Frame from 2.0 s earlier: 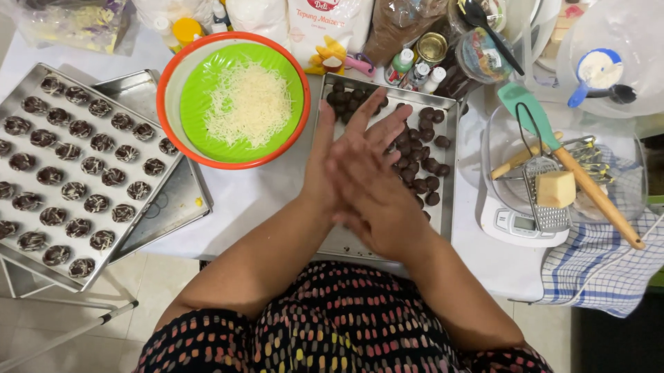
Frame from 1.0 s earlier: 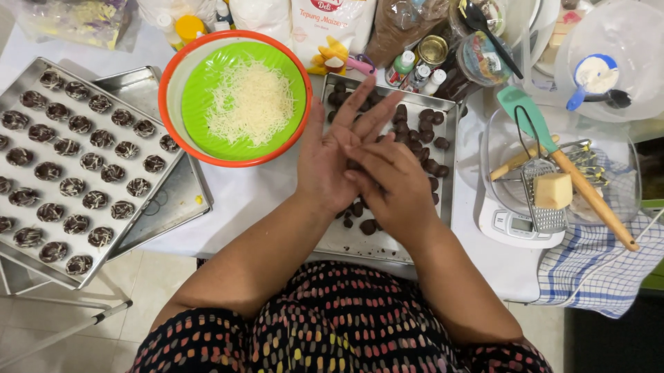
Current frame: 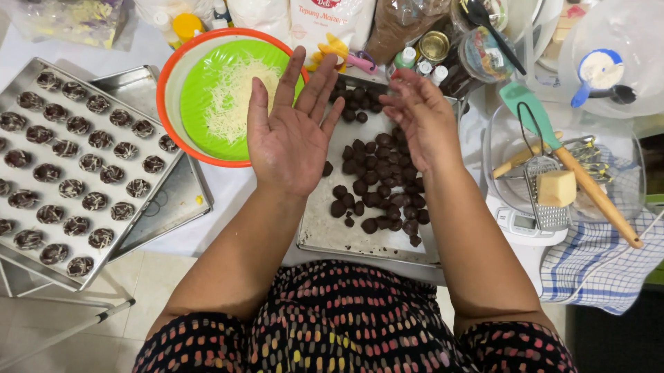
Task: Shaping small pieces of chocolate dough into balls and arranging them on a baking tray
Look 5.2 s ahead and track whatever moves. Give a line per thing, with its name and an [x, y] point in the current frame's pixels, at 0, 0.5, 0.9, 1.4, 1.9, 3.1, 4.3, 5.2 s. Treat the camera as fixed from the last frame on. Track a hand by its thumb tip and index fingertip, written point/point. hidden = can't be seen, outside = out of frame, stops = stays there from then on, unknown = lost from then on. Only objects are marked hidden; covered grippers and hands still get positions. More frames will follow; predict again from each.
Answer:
chocolate dough ball: [327, 168] [344, 157] [359, 148] [361, 158] [363, 169] [354, 165] hidden hidden
left hand: [257, 81]/[301, 49] [264, 79]/[308, 50] [304, 88]/[336, 66] [350, 104]/[404, 96] [349, 106]/[409, 107] [348, 105]/[394, 97] [316, 99]/[371, 81] [297, 83]/[364, 59]
right hand: [403, 89]/[401, 72] [324, 173]/[322, 171] [363, 152]/[361, 135] [358, 170]/[355, 154] [370, 176]/[367, 154] [396, 175]/[404, 153] [323, 234]/[310, 192] [363, 188]/[361, 145]

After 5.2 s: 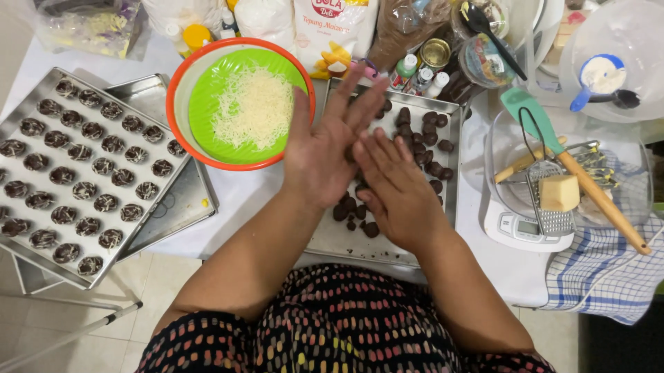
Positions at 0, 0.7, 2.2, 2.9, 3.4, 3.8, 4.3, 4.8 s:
chocolate dough ball: hidden [362, 146] hidden hidden [356, 152] [351, 151] stops
left hand: [296, 90]/[361, 66] [309, 85]/[368, 65] [319, 102]/[377, 86] [323, 105]/[376, 91] [307, 96]/[368, 79] [300, 91]/[356, 70] [328, 103]/[388, 93] [305, 95]/[357, 73]
right hand: [360, 191]/[358, 149] [370, 184]/[372, 142] [339, 226]/[327, 178] [334, 232]/[324, 187] [360, 185]/[363, 141] [361, 189]/[360, 147] [337, 213]/[329, 167] [357, 188]/[357, 146]

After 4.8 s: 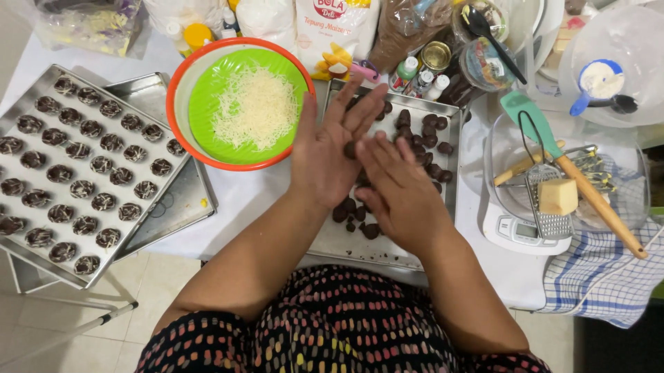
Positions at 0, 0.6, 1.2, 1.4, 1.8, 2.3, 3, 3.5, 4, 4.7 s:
chocolate dough ball: [351, 150] [382, 143] [372, 114] [374, 113] stops
chocolate dough ball: [404, 117] [404, 117] [404, 117] [404, 117] [404, 117] [397, 116] [412, 165] hidden hidden hidden
left hand: [308, 96]/[360, 75] [292, 92]/[347, 70] [249, 81]/[299, 51] [254, 81]/[304, 54] [267, 81]/[315, 54] [268, 84]/[313, 58] [312, 96]/[353, 75] [340, 111]/[387, 98] [351, 119]/[407, 108] [353, 120]/[408, 109]
right hand: [358, 190]/[359, 147] [383, 150]/[384, 127] [372, 115]/[370, 105] [374, 102]/[371, 87] [439, 91]/[428, 83] [396, 126]/[400, 109] [422, 159]/[408, 154] [368, 207]/[361, 181] [347, 228]/[339, 179] [346, 226]/[338, 185]

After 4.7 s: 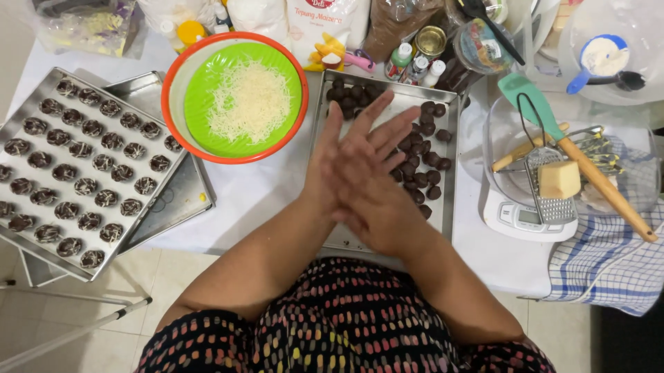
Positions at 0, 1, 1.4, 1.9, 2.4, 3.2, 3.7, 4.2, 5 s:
left hand: [336, 106]/[393, 93] [336, 87]/[387, 66] [358, 94]/[413, 87] [302, 74]/[360, 54] [319, 79]/[377, 69] [322, 87]/[380, 75] [282, 73]/[339, 48] [323, 87]/[379, 80] [303, 81]/[359, 63]
right hand: [332, 213]/[323, 172] [370, 212]/[362, 163] [353, 198]/[350, 149] [357, 176]/[356, 132] [328, 199]/[315, 153] [324, 184]/[325, 135] [346, 183]/[345, 137] [323, 193]/[316, 147] [346, 169]/[351, 120]

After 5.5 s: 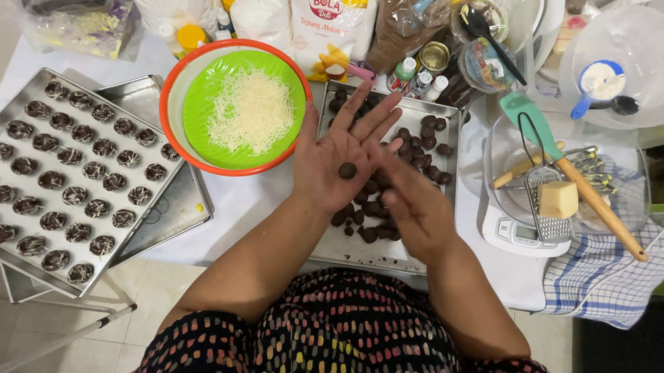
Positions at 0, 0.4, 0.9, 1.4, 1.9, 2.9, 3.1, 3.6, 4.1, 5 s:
chocolate dough ball: [348, 170] [366, 161] [381, 137] [397, 113] stops
chocolate dough ball: hidden hidden hidden hidden [415, 136] hidden hidden [353, 157] stops
left hand: [312, 102]/[370, 82] [309, 104]/[360, 81] [273, 91]/[321, 65] [282, 96]/[328, 70] [285, 97]/[328, 73] [287, 98]/[351, 71] [325, 111]/[388, 96] [297, 94]/[358, 69] [328, 107]/[384, 95] [299, 97]/[358, 72]
right hand: [388, 196]/[381, 152] [363, 171]/[365, 146] [412, 109]/[408, 102] [413, 121]/[410, 116] [418, 142]/[407, 133] [348, 205]/[346, 165] [341, 210]/[335, 163] [358, 194]/[357, 151] [344, 229]/[329, 185] [362, 201]/[360, 154]

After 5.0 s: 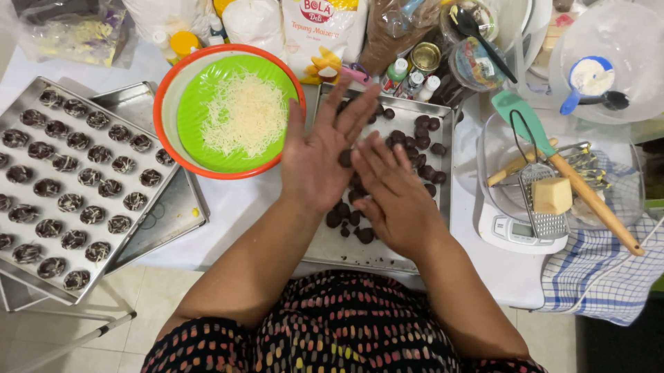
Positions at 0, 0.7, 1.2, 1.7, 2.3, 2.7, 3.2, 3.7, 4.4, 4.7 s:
chocolate dough ball: [345, 159] [347, 160] [349, 159] [351, 159] [350, 158] [349, 157] hidden hidden [367, 157] [417, 106]
left hand: [290, 100]/[348, 73] [297, 101]/[356, 77] [321, 112]/[376, 98] [305, 107]/[363, 85] [318, 112]/[378, 97] [301, 105]/[363, 84] [304, 106]/[362, 85] [311, 108]/[366, 89] [293, 109]/[339, 86] [276, 102]/[320, 74]
right hand: [355, 202]/[352, 155] [357, 201]/[357, 157] [330, 233]/[321, 185] [356, 193]/[357, 149] [343, 206]/[340, 159] [352, 194]/[355, 146] [334, 235]/[323, 186] [338, 199]/[341, 150] [363, 158]/[358, 141] [426, 106]/[419, 96]

